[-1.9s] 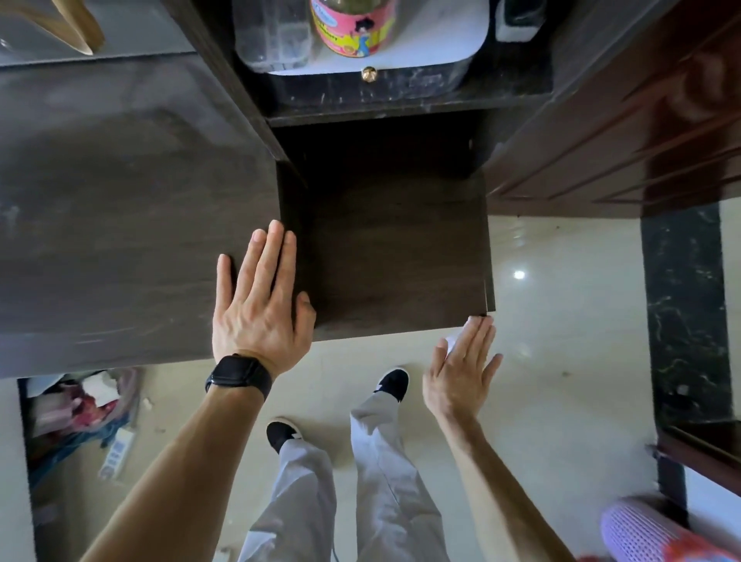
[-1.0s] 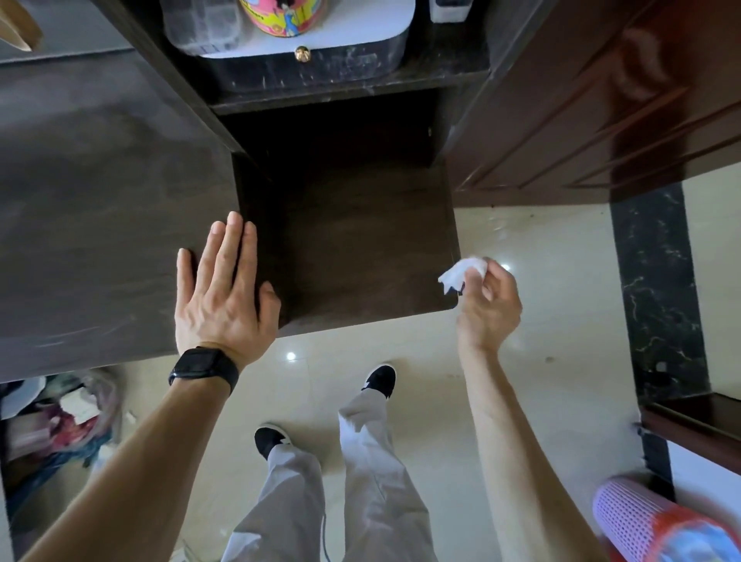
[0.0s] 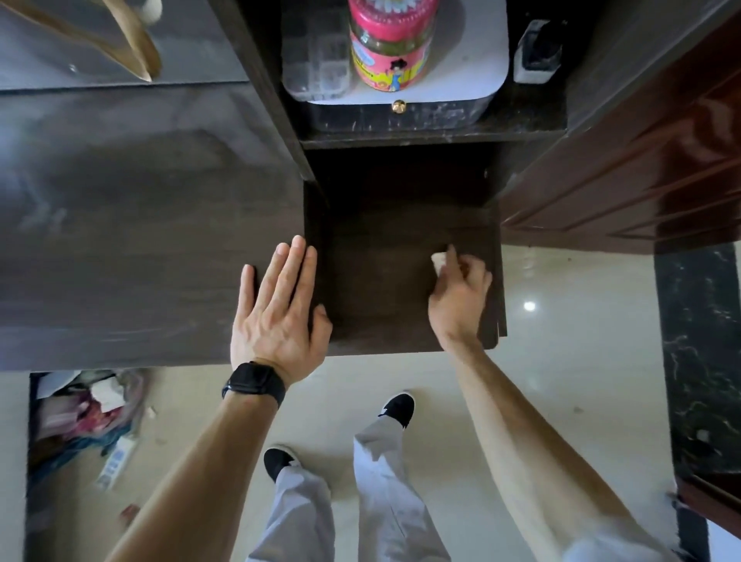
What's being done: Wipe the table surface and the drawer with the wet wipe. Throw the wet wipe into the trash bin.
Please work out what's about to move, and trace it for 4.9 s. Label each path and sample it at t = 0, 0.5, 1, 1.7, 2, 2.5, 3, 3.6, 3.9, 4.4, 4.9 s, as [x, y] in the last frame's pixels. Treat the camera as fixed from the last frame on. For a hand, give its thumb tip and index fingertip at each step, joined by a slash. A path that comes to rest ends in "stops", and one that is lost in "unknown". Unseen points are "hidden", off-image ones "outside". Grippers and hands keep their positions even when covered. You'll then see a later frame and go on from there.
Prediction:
white wet wipe: [439, 262] [432, 309] [330, 354] [295, 363] [208, 390] [238, 290] [189, 330] outside outside outside outside
left hand: [316, 307]/[305, 250] [316, 304]/[304, 249] [263, 329]/[264, 271] [151, 393]/[134, 319] [148, 394]/[129, 320] [146, 387]/[123, 315] outside outside outside outside unknown
right hand: [448, 277]/[452, 252] [448, 319]/[434, 302] [340, 369]/[335, 349] [298, 371]/[305, 367] [206, 388]/[212, 384] [250, 310]/[246, 285] [192, 342]/[198, 322] outside outside outside outside

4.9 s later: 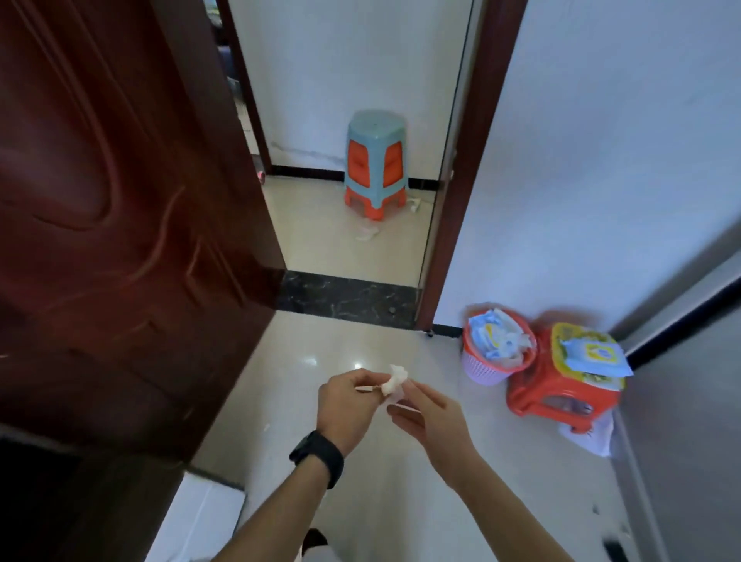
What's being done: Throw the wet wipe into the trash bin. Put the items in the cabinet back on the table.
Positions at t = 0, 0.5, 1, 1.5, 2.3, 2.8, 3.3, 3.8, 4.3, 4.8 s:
white wet wipe: [395, 381] [497, 284] [576, 271] [548, 282] hidden hidden hidden hidden hidden hidden
small jar with pink lid: outside outside outside outside outside outside outside outside outside [120, 509]
clear plastic pill case: outside outside outside outside outside outside outside outside outside [61, 516]
left hand: [397, 387]/[396, 382] [489, 277]/[490, 276] [532, 186]/[556, 152] [529, 182]/[544, 145] [385, 239]/[363, 225] [85, 532]/[9, 535] outside outside outside [36, 540]/[49, 553]
right hand: [404, 386]/[393, 384] [498, 285]/[496, 282] [575, 270]/[583, 270] [550, 284]/[552, 287] [431, 194]/[415, 194] [174, 350]/[133, 339] outside outside outside [92, 538]/[126, 491]

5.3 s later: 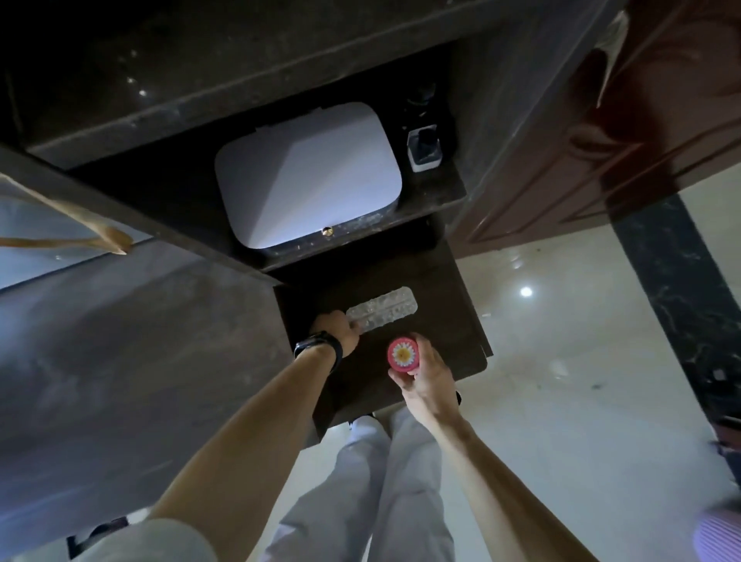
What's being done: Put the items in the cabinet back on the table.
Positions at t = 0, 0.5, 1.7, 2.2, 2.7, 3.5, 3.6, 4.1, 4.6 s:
box with white lid and gold knob: [308, 176] [308, 176] [352, 245] [277, 415] [7, 376] [39, 330] [5, 336] outside outside
left hand: [359, 318]/[345, 332] [361, 362]/[358, 360] [291, 333]/[215, 300] [231, 485]/[236, 469] outside outside/[0, 374] outside [196, 412]/[212, 385] [336, 331]/[311, 252]
right hand: [386, 378]/[412, 340] [408, 369]/[431, 325] [429, 284]/[439, 234] [340, 450]/[334, 396] [142, 397]/[151, 331] [140, 398]/[138, 335] [140, 388]/[141, 333] [305, 396]/[306, 375] [409, 214]/[425, 140]

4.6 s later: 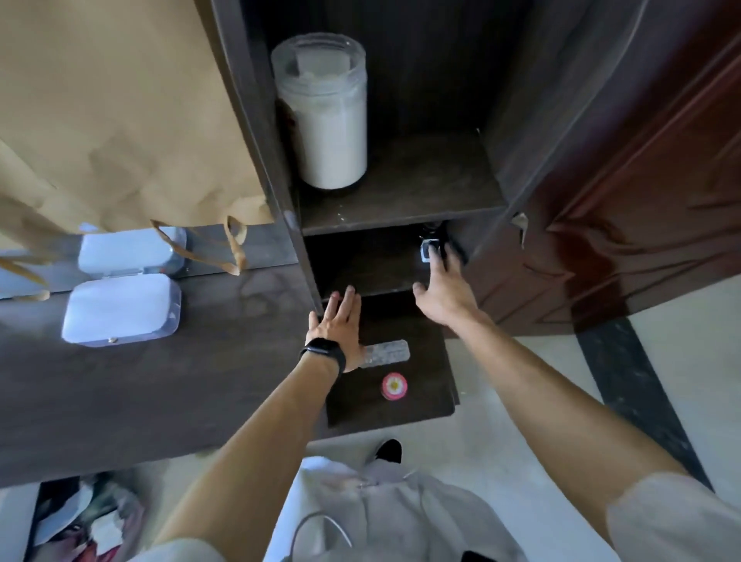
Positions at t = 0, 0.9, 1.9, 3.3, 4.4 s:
small clear bottle with black cap: [430, 250] [448, 330] [421, 377] [251, 318] [277, 264]
dark square ink bottle: [432, 229] [432, 229] [379, 334] [211, 322] [251, 278]
left hand: [361, 344]/[356, 294] [402, 296]/[387, 258] [394, 347]/[373, 317] [208, 381]/[206, 332] [241, 325]/[249, 289]
right hand: [418, 283]/[432, 247] [444, 336]/[451, 323] [411, 390]/[416, 370] [247, 367]/[252, 325] [283, 317]/[277, 288]

